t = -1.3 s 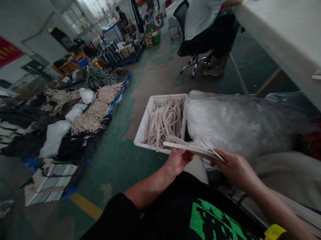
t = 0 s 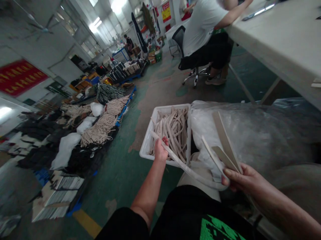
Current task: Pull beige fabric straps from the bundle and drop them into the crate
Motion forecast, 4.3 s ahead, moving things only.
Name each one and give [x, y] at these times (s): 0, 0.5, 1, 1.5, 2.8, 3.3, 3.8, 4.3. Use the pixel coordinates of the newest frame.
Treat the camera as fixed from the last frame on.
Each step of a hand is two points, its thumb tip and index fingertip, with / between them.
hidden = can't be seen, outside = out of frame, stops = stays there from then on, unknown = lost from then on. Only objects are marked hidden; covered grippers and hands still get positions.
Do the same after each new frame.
bundle of beige fabric straps: [229, 155] [231, 150] [247, 145] [259, 140] [240, 142] [239, 141] [239, 141] [222, 147]
beige fabric strap: [188, 171] [215, 168] [201, 184] [200, 176] hidden hidden hidden hidden
translucent white sleeve: hidden hidden hidden hidden hidden [191, 163] [182, 132] [184, 147]
left hand: [160, 138]/[162, 137] [219, 155]/[218, 154] [216, 169]/[213, 177] [195, 184]/[191, 184] unknown
right hand: [220, 167]/[221, 173] [213, 157]/[215, 158] [228, 153]/[229, 159] [237, 149]/[245, 161] [227, 150]/[224, 151] [228, 151]/[224, 151] [226, 152]/[223, 152] [212, 156]/[208, 158]

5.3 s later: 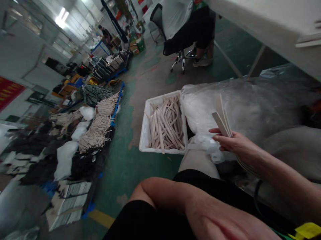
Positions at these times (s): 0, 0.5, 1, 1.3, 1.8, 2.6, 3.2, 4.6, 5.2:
bundle of beige fabric straps: [224, 124] [225, 122] [216, 128] [211, 129] [209, 136] [206, 141] [212, 140] [205, 140] [204, 136]
beige fabric strap: hidden hidden hidden [205, 136] [200, 142] [199, 145] [193, 146] [194, 146] [199, 147]
translucent white sleeve: hidden hidden [194, 150] [178, 135] [177, 135] [183, 140] [163, 137] [174, 138] [182, 139]
right hand: [210, 138]/[210, 134] [210, 138]/[211, 133] [206, 141]/[207, 140] [211, 138]/[210, 149] [205, 145]/[213, 153] [204, 146]/[212, 154] [208, 149]/[224, 163] [199, 149]/[214, 161] [203, 143]/[209, 152]

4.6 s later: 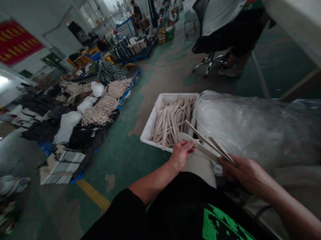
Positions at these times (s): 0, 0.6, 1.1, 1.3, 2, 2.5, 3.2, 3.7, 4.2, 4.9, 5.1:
bundle of beige fabric straps: [220, 150] [220, 146] [220, 155] [216, 161] [248, 139] [254, 137] [257, 136] [265, 137] [265, 135] [257, 133] [258, 134]
beige fabric strap: [206, 152] [211, 154] [218, 167] [227, 172] [193, 167] [233, 168] [223, 158] [219, 159] [188, 128] hidden hidden
translucent white sleeve: [187, 139] [195, 142] [200, 149] [202, 152] [193, 167] [223, 182] [212, 164] [210, 164] [185, 133] hidden hidden
left hand: [199, 144]/[197, 147] [207, 147]/[204, 150] [205, 149]/[202, 152] [204, 150]/[207, 155] [187, 123]/[187, 125] [235, 162]/[225, 159] [235, 157]/[229, 160] [211, 165]/[208, 172] [187, 131]/[186, 135] [198, 156]/[198, 154] [196, 156]/[193, 156]
right hand: [212, 157]/[221, 172] [218, 152]/[219, 163] [217, 161]/[210, 155] [213, 164]/[206, 160] [232, 148]/[230, 154] [236, 142]/[233, 148] [239, 146]/[237, 154] [242, 145]/[243, 156] [247, 140]/[242, 146] [242, 141]/[237, 144] [246, 142]/[238, 144]

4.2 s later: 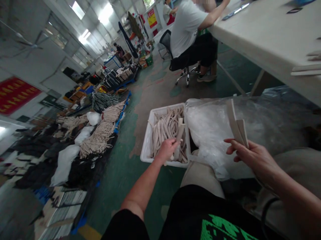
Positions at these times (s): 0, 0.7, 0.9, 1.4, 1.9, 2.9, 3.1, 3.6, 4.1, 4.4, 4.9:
bundle of beige fabric straps: [239, 131] [234, 131] [236, 132] [233, 133] [216, 142] [217, 139] [222, 134] [207, 155] [209, 153] [209, 153] [207, 155]
translucent white sleeve: hidden hidden [195, 156] [156, 135] [202, 153] [220, 172] [212, 173] [172, 140] [172, 140] [173, 140] [170, 141]
left hand: [179, 141]/[179, 145] [198, 164]/[197, 162] [195, 165]/[192, 165] [129, 119]/[133, 120] [209, 161]/[204, 150] [227, 181]/[228, 186] [214, 167]/[212, 171] [169, 136]/[173, 142] [169, 136]/[172, 142] [171, 136]/[173, 141] [172, 136]/[173, 142]
right hand: [227, 140]/[227, 145] [225, 141]/[224, 145] [228, 141]/[224, 145] [225, 143]/[224, 150] [207, 154]/[207, 150] [210, 151]/[209, 148] [215, 143]/[211, 144] [207, 160]/[206, 170] [209, 158]/[208, 169] [208, 158]/[208, 169] [207, 160]/[209, 172]

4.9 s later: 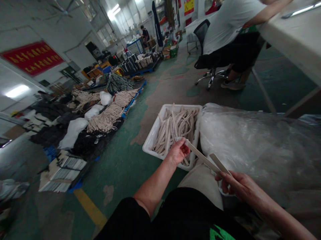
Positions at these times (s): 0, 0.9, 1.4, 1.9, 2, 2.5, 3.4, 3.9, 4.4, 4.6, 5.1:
bundle of beige fabric straps: [220, 165] [226, 169] [215, 165] [223, 170] [219, 166] [217, 163] [224, 165] [225, 171] [237, 181] [228, 167] [236, 158]
beige fabric strap: [203, 158] [206, 163] [205, 164] [209, 167] [209, 166] [213, 169] [227, 188] [237, 199] [193, 164] [195, 161] [222, 163]
translucent white sleeve: [181, 141] [174, 143] [180, 147] [188, 151] [190, 151] [197, 158] [205, 164] [203, 166] [193, 164] [195, 161] [221, 177]
left hand: [184, 136]/[184, 142] [199, 157]/[200, 160] [205, 161]/[205, 164] [202, 157]/[201, 159] [206, 160]/[205, 162] [211, 164]/[209, 167] [216, 168]/[216, 173] [217, 173]/[228, 191] [172, 138]/[174, 139] [180, 134]/[179, 135] [227, 158]/[225, 159]
right hand: [220, 170]/[216, 182] [217, 175]/[225, 191] [215, 171]/[221, 186] [219, 174]/[225, 187] [218, 172]/[225, 186] [215, 169]/[221, 184] [220, 170]/[211, 163] [221, 175]/[212, 174] [233, 192]/[233, 203] [220, 173]/[220, 179] [221, 161]/[220, 165]

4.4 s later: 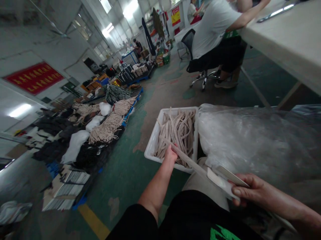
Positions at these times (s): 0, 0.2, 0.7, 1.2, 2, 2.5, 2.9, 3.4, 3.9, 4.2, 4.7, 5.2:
bundle of beige fabric straps: [233, 177] [225, 164] [232, 155] [262, 149] [276, 150] [268, 149] [260, 150] [251, 149] [252, 149] [233, 158] [257, 150] [277, 148]
beige fabric strap: [193, 165] [194, 162] [219, 161] [209, 167] [218, 175] [170, 166] [158, 115] hidden hidden hidden hidden hidden
translucent white sleeve: [193, 165] [194, 162] [220, 175] [199, 178] [207, 182] [170, 166] [158, 115] hidden hidden hidden hidden hidden
translucent white sleeve: hidden hidden hidden hidden hidden hidden hidden hidden [225, 178] [215, 176] [233, 157] [253, 155]
left hand: [171, 141]/[173, 143] [178, 137]/[177, 138] [222, 156]/[222, 157] [217, 160]/[210, 163] [213, 179]/[212, 187] [160, 146]/[164, 145] [161, 116]/[161, 110] [224, 184]/[226, 183] [225, 183]/[225, 184] [209, 161]/[210, 161] [205, 149]/[204, 149] [275, 215]/[264, 218]
right hand: [229, 189]/[233, 200] [218, 172]/[220, 177] [218, 159]/[218, 163] [241, 154]/[234, 150] [254, 151]/[252, 158] [252, 150]/[243, 152] [244, 149]/[238, 154] [241, 150]/[234, 153] [239, 152]/[233, 155] [230, 167]/[216, 168] [240, 152]/[239, 159] [257, 154]/[250, 157]

